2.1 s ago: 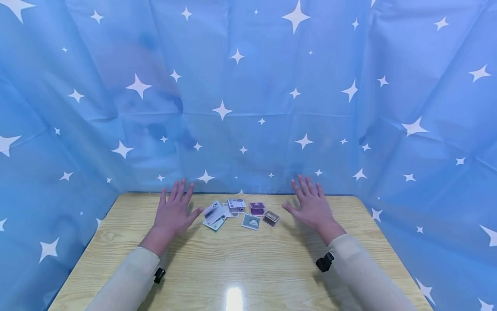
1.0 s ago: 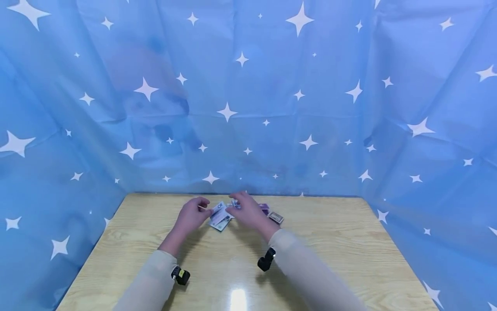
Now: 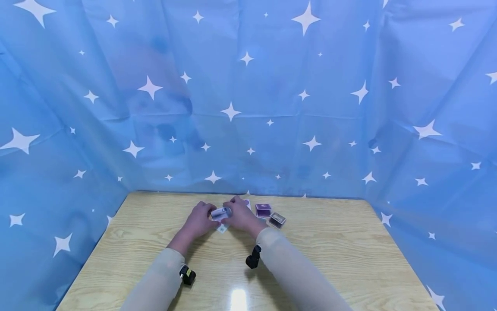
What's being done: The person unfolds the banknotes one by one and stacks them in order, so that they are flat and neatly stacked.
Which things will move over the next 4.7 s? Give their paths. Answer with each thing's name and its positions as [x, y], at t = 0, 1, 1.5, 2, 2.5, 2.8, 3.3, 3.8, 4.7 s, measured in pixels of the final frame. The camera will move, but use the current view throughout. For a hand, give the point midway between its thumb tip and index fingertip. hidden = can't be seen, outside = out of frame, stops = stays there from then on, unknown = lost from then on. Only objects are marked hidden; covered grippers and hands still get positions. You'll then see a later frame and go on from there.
pale blue 10 banknote: [221, 213] [222, 216] [226, 217] [242, 219] [252, 223] [251, 225] [251, 225] [253, 220] [257, 234]
left hand: [223, 217] [225, 210] [230, 208] [241, 220] [252, 229] [249, 223] [250, 219] [254, 228] [256, 234]
right hand: [228, 213] [229, 212] [232, 209] [247, 210] [257, 211] [258, 213] [260, 219] [263, 216] [258, 222]

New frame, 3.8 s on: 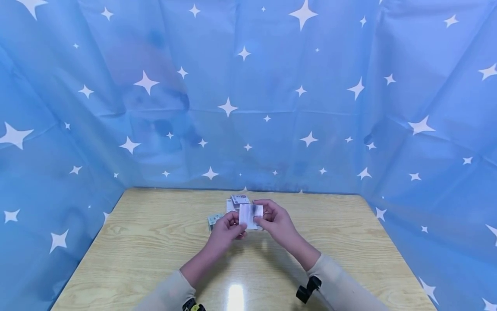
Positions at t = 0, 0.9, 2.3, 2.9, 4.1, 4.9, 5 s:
pale blue 10 banknote: [250, 216] [255, 229] [251, 232] [251, 234] [252, 231] [258, 233] [259, 234]
right hand: [260, 211] [255, 217] [262, 222] [261, 224] [262, 221] [266, 224] [267, 224]

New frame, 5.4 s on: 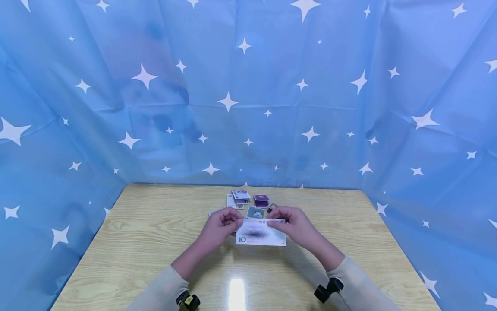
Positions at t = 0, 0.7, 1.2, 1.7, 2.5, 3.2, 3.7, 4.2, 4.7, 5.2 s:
pale blue 10 banknote: [260, 232] [260, 247] [257, 251] stops
left hand: [249, 222] [249, 238] [247, 243] [246, 245] [245, 242] [247, 239] [246, 220] [241, 195] [245, 187] [244, 195]
right hand: [273, 222] [276, 237] [272, 242] [271, 242] [272, 241] [272, 239] [271, 220] [260, 197] [251, 187] [249, 192]

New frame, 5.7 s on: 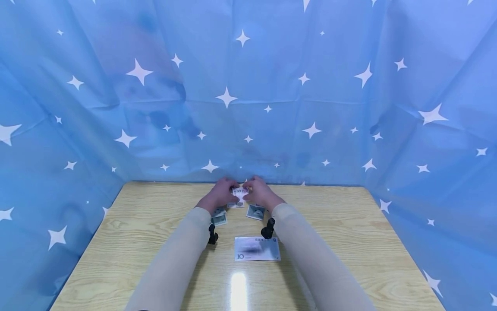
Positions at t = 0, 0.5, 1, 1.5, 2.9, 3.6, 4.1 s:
purple and white 5 banknote: [241, 194] [241, 190] [242, 189] [246, 197] [257, 231] [257, 226] [255, 226]
left hand: [245, 193] [242, 190] [244, 186] [247, 192] [258, 226] [264, 231] [257, 229]
right hand: [248, 193] [249, 190] [251, 182] [255, 189] [262, 220] [264, 216] [268, 222]

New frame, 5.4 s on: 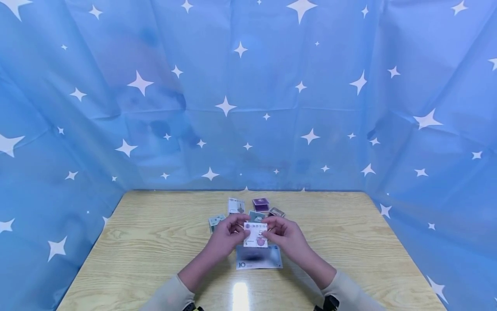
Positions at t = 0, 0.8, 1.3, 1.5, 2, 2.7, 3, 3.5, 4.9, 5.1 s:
purple and white 5 banknote: [256, 235] [255, 236] [254, 237] [254, 238] [255, 238] [254, 235] [254, 236] [260, 239] [259, 254] [259, 255]
left hand: [257, 227] [257, 230] [257, 229] [257, 229] [257, 230] [255, 228] [255, 228] [254, 229] [249, 246] [249, 248]
right hand: [267, 229] [267, 229] [267, 230] [265, 231] [267, 233] [269, 229] [269, 231] [270, 232] [272, 246] [272, 247]

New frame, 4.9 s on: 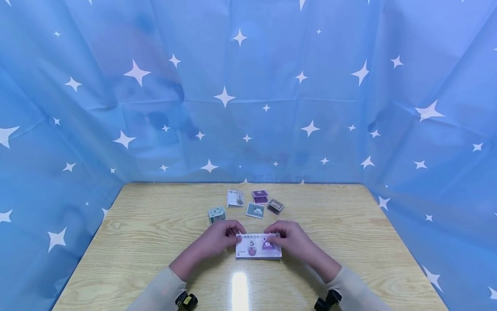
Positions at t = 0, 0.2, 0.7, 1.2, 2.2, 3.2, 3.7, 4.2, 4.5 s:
left hand: [249, 238] [248, 239] [249, 241] [248, 240] [248, 241] [245, 230] [233, 213] [218, 205] [219, 205]
right hand: [271, 238] [271, 239] [271, 240] [271, 240] [271, 240] [271, 234] [257, 217] [232, 203] [225, 201]

